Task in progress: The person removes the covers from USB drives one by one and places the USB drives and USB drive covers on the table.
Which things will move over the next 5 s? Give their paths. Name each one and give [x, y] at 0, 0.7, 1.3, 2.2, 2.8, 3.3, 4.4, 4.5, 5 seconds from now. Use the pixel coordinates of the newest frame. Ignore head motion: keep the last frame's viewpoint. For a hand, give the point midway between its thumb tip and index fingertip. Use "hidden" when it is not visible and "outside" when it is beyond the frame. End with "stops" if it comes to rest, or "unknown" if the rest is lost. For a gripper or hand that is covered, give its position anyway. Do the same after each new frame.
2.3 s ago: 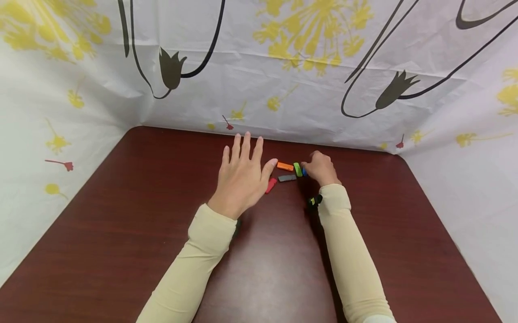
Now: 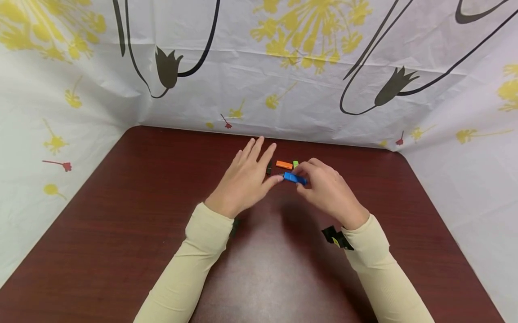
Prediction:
blue USB drive: [299, 179] [293, 186] [295, 185] [314, 180] [322, 185] [321, 211] [323, 240] [323, 240] [322, 236]
blue USB cover: [288, 176] [281, 184] [282, 184] [262, 171] [266, 173] [268, 175] [270, 176] [270, 177] [274, 178]
left hand: [282, 160] [286, 186] [288, 188] [270, 177] [273, 177] [274, 178] [276, 181] [276, 182] [281, 182]
right hand: [301, 181] [293, 186] [291, 188] [314, 183] [328, 190] [333, 216] [327, 236] [328, 236] [316, 202]

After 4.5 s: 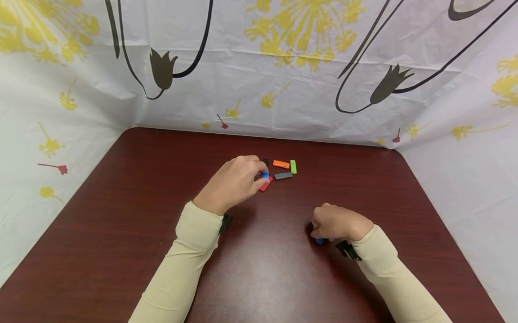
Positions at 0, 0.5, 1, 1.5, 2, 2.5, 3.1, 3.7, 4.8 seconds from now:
blue USB cover: [265, 176] [270, 177] [278, 183] [295, 199] [306, 218] hidden hidden [309, 228] [309, 228]
left hand: [272, 181] [276, 181] [284, 189] [298, 206] [309, 219] [315, 225] [317, 226] [290, 173] [264, 157]
right hand: [324, 235] [313, 201] [308, 171] [302, 156] [302, 158] [305, 157] [306, 156] [307, 154] [284, 181]

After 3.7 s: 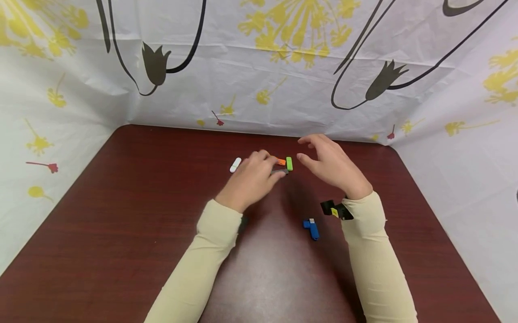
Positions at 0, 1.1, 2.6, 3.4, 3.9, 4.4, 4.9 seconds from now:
gray USB cover: hidden [273, 177] [280, 174] [267, 167] stops
left hand: [286, 170] [260, 154] [263, 156] [273, 171] stops
right hand: [303, 150] [280, 178] [291, 177] [280, 170] [280, 170] [282, 171] [283, 172]

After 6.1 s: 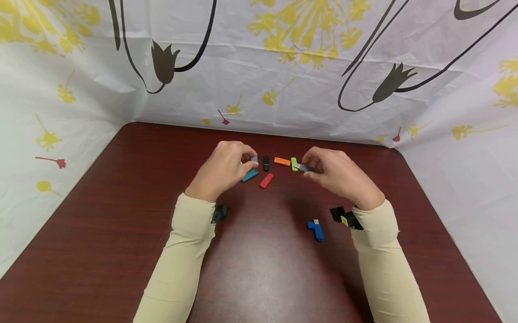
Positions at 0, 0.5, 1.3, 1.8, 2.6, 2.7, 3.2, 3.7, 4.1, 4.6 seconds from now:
gray USB drive: [308, 169] [302, 185] [297, 215] [295, 233] [296, 228] stops
gray USB cover: [254, 160] [254, 160] [254, 160] [254, 161] [264, 163] [266, 164] [279, 177] [289, 197] [290, 211] [290, 215]
left hand: [262, 162] [262, 162] [262, 163] [262, 162] [270, 167] [273, 168] [286, 180] [293, 203] [293, 216] [294, 222]
right hand: [309, 171] [310, 194] [302, 221] [299, 226] [304, 198] [305, 190] [304, 167] [308, 156] [311, 157] [312, 157]

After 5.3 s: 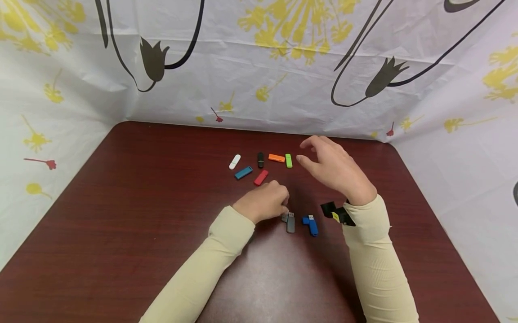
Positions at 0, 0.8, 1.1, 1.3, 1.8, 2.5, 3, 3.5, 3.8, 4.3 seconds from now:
red USB drive: [262, 176] [262, 176] [262, 176] [262, 176] [260, 181] [262, 178] [260, 181] [268, 172] [273, 160] [268, 161]
red USB cover: [257, 182] [257, 182] [257, 182] [257, 182] [258, 178] [260, 172] [257, 178] [264, 170] [264, 157] [258, 160]
left hand: [290, 213] [241, 148] [234, 142] [236, 144] [241, 146] [244, 147] [246, 150] [247, 150] [249, 151] [260, 159]
right hand: [304, 154] [283, 161] [265, 166] [257, 172] [259, 184] [271, 182] [268, 181] [278, 177] [277, 163] [273, 162]

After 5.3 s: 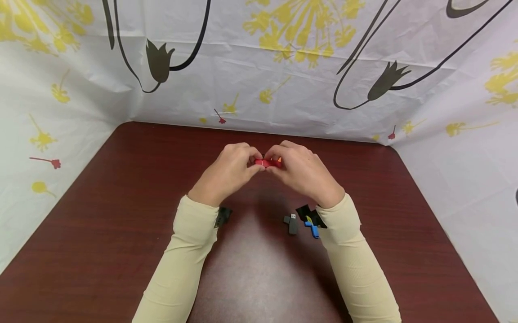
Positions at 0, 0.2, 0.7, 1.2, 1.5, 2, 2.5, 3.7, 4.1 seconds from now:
red USB drive: [271, 163] [271, 164] [271, 164] [271, 165] [271, 165] [272, 165] [280, 165] [276, 194] hidden
red USB cover: [259, 162] [260, 163] [260, 164] [260, 164] [260, 165] [261, 165] [253, 164] [243, 158] [244, 159]
left hand: [268, 166] [268, 167] [268, 167] [268, 166] [269, 167] [269, 168] [261, 166] [252, 163] [254, 164]
right hand: [271, 166] [271, 167] [273, 168] [272, 169] [273, 169] [274, 170] [282, 167] [281, 199] [279, 213]

